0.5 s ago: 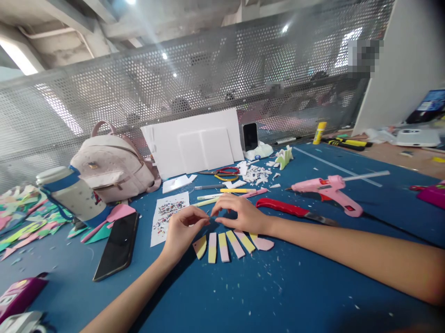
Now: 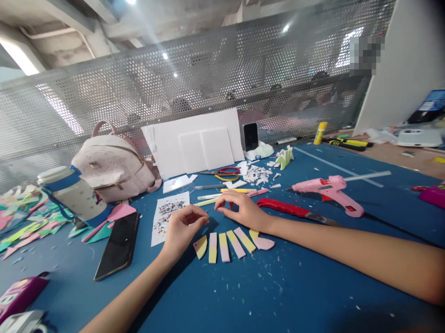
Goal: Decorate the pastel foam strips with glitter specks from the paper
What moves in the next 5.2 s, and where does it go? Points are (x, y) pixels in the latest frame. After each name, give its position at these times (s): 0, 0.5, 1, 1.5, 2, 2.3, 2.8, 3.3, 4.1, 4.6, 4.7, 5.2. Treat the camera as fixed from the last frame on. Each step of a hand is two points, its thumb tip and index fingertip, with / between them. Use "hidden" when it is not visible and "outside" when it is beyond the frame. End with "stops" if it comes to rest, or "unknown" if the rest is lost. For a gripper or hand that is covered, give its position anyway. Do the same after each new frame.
left hand: (208, 217)/(207, 218) (211, 219)/(209, 211) (210, 219)/(207, 208) (211, 220)/(207, 208) (211, 220)/(208, 209) (211, 221)/(208, 209) (210, 221)/(208, 209) (210, 220)/(208, 209) (214, 221)/(210, 213) (216, 222)/(211, 216) stops
right hand: (219, 209)/(217, 211) (219, 212)/(218, 215) (220, 214)/(220, 217) (220, 215)/(220, 216) (220, 215)/(220, 217) (220, 215)/(220, 217) (220, 216)/(221, 217) (220, 215)/(220, 217) (219, 221)/(218, 222) (218, 221)/(218, 222) (218, 220)/(218, 221) (217, 222)/(216, 217)

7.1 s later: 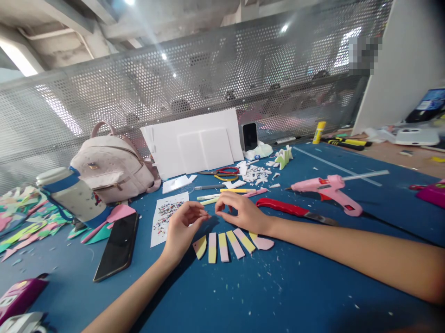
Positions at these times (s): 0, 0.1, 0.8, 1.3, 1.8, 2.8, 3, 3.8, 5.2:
left hand: (206, 216)/(203, 210) (206, 216)/(203, 209) (210, 218)/(205, 211) (212, 220)/(207, 210) (210, 218)/(207, 209) (192, 205)/(190, 202) (198, 209)/(197, 204) (208, 221)/(212, 213) (193, 212)/(195, 205)
right hand: (218, 213)/(219, 214) (218, 213)/(219, 215) (219, 215)/(219, 216) (218, 217)/(218, 219) (218, 217)/(217, 218) (222, 202)/(219, 202) (222, 203)/(216, 203) (217, 212)/(218, 215) (217, 213)/(219, 216)

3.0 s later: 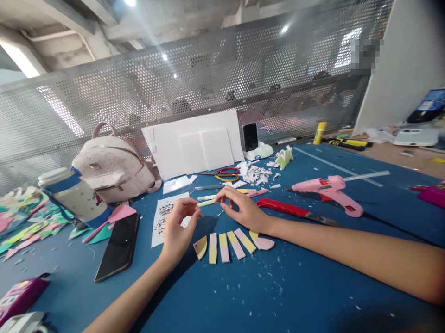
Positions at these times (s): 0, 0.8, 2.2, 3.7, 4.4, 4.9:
left hand: (198, 210)/(197, 204) (208, 221)/(212, 214) (193, 212)/(195, 205) (161, 229)/(161, 233) (164, 218)/(161, 221) (201, 215)/(201, 208)
right hand: (222, 204)/(216, 204) (217, 213)/(218, 215) stops

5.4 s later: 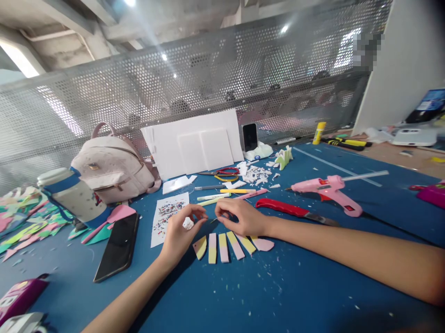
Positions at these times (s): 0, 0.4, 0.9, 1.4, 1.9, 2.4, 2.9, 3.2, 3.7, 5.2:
thin pale wire: (213, 221) (213, 222) (212, 223) (213, 223) (214, 222) (214, 223) (214, 223) (214, 222) (213, 220) (220, 203)
left hand: (204, 218)/(206, 213) (203, 216)/(204, 212) (204, 217)/(204, 211) (204, 217)/(205, 213) (206, 219)/(209, 220) (211, 221)/(213, 222) (211, 223)/(211, 219) (209, 223)/(210, 219) (199, 215)/(200, 211) (180, 202)/(176, 196)
right hand: (221, 219)/(222, 220) (221, 221)/(222, 223) (221, 222)/(222, 224) (223, 223)/(223, 225) (221, 219)/(222, 221) (220, 221)/(220, 222) (216, 225)/(217, 223) (218, 224)/(216, 221) (219, 215)/(217, 216) (225, 200)/(223, 201)

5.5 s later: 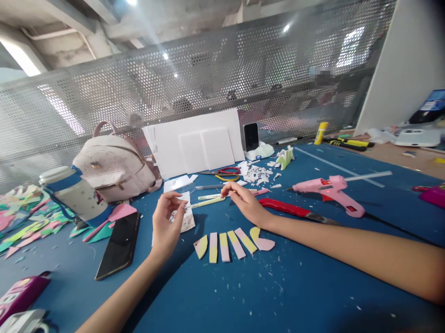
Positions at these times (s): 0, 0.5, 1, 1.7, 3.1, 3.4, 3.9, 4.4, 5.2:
thin pale wire: (224, 203) (218, 218) (215, 219) (213, 209) stops
left hand: (185, 203)/(182, 197) (203, 215)/(206, 210) (204, 217)/(208, 212) (169, 207)/(168, 210) (176, 210)/(177, 210) (175, 209)/(178, 207) (174, 208)/(178, 203) (174, 208)/(179, 208) (181, 210)/(183, 213)
right hand: (229, 191)/(223, 195) (216, 213)/(217, 216) (216, 220)/(217, 220) (220, 207)/(221, 210) stops

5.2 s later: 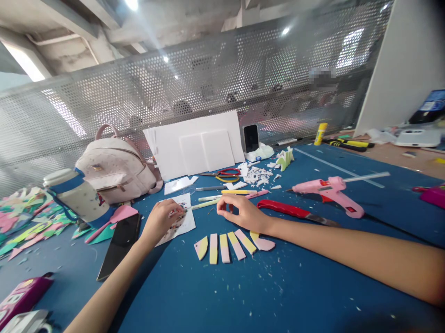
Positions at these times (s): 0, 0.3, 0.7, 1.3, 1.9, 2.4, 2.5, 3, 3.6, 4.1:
thin pale wire: (212, 208) (212, 208) (212, 209) (212, 209) (213, 209) (212, 209) (212, 209) (212, 209) (213, 219) (212, 218)
left hand: (181, 211)/(183, 214) (182, 210)/(184, 215) (182, 211)/(186, 214) (184, 211)/(186, 214) (181, 210)/(183, 213) (181, 210)/(179, 213) (181, 210)/(179, 213) (184, 214)/(187, 214) (208, 223)/(209, 223) (207, 219)/(206, 219)

